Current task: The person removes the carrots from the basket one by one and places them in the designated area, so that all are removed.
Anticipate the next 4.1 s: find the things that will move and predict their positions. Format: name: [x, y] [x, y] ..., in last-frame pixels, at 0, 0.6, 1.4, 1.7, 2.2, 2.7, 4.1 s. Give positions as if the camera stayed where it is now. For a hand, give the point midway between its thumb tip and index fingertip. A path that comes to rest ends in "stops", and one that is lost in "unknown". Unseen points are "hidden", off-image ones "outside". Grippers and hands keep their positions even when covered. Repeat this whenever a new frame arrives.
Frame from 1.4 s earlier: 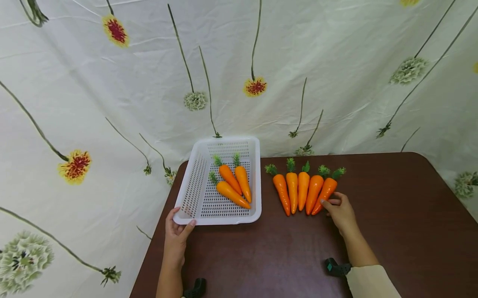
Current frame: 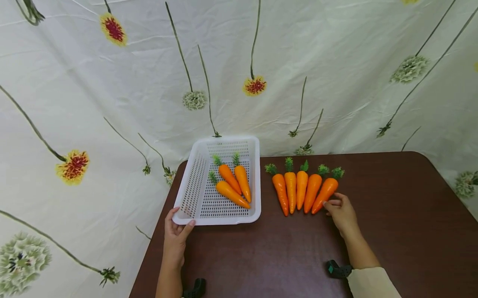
right hand: [319, 196] [318, 198] [309, 189] [297, 187] [275, 189] [254, 190] [220, 192]

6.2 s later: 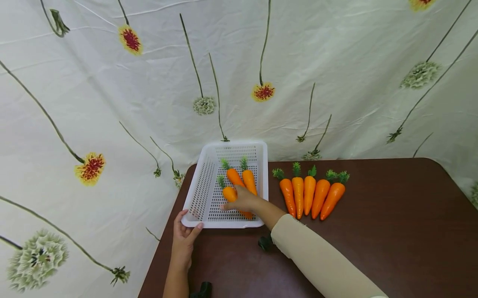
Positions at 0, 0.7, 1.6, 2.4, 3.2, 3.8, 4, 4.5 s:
light orange toy carrot: [234, 199] [225, 205] [220, 213] [217, 211] [215, 200] [222, 191] [227, 189] [240, 183]
right hand: [218, 195] [215, 206] [213, 214] [212, 212] [211, 201] [217, 194] [222, 192] [233, 186]

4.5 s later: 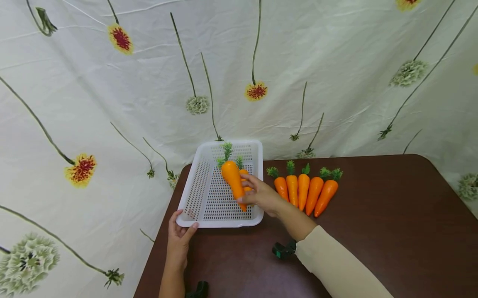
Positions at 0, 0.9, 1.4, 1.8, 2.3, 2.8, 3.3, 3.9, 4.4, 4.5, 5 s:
light orange toy carrot: [235, 182] [263, 177] [283, 176] [297, 184] [317, 189] [333, 194] [337, 199] stops
right hand: [228, 186] [253, 177] [273, 172] [290, 176] [311, 186] [324, 191] [330, 196] stops

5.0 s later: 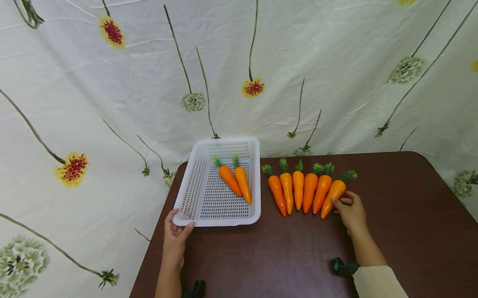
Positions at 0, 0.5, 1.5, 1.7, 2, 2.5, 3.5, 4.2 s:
right hand: [330, 194] [330, 189] [291, 185] [282, 184] [272, 183] [256, 171] [238, 157] [228, 157]

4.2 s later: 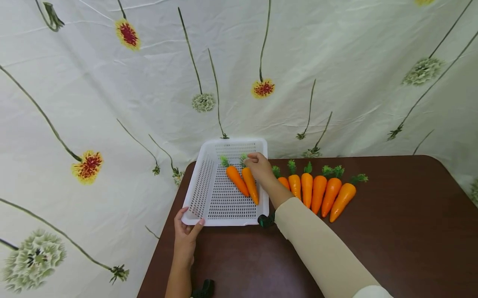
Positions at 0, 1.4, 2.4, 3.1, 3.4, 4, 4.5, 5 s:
light orange toy carrot: [250, 183] [250, 187] [240, 193] [234, 199] stops
right hand: [237, 157] [234, 161] [219, 176] [217, 188] [217, 192] [218, 196] [217, 197] [214, 194]

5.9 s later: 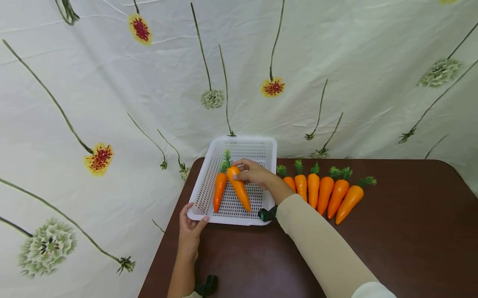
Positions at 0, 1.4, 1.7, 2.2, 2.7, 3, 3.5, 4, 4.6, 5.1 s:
light orange toy carrot: [238, 185] [252, 178] [261, 177] [280, 177] [301, 180] [312, 184] [334, 191] [349, 200] [357, 208] [361, 211]
right hand: [222, 172] [242, 161] [251, 159] [271, 159] [293, 161] [306, 164] [329, 173] [345, 182] [353, 189] [358, 193]

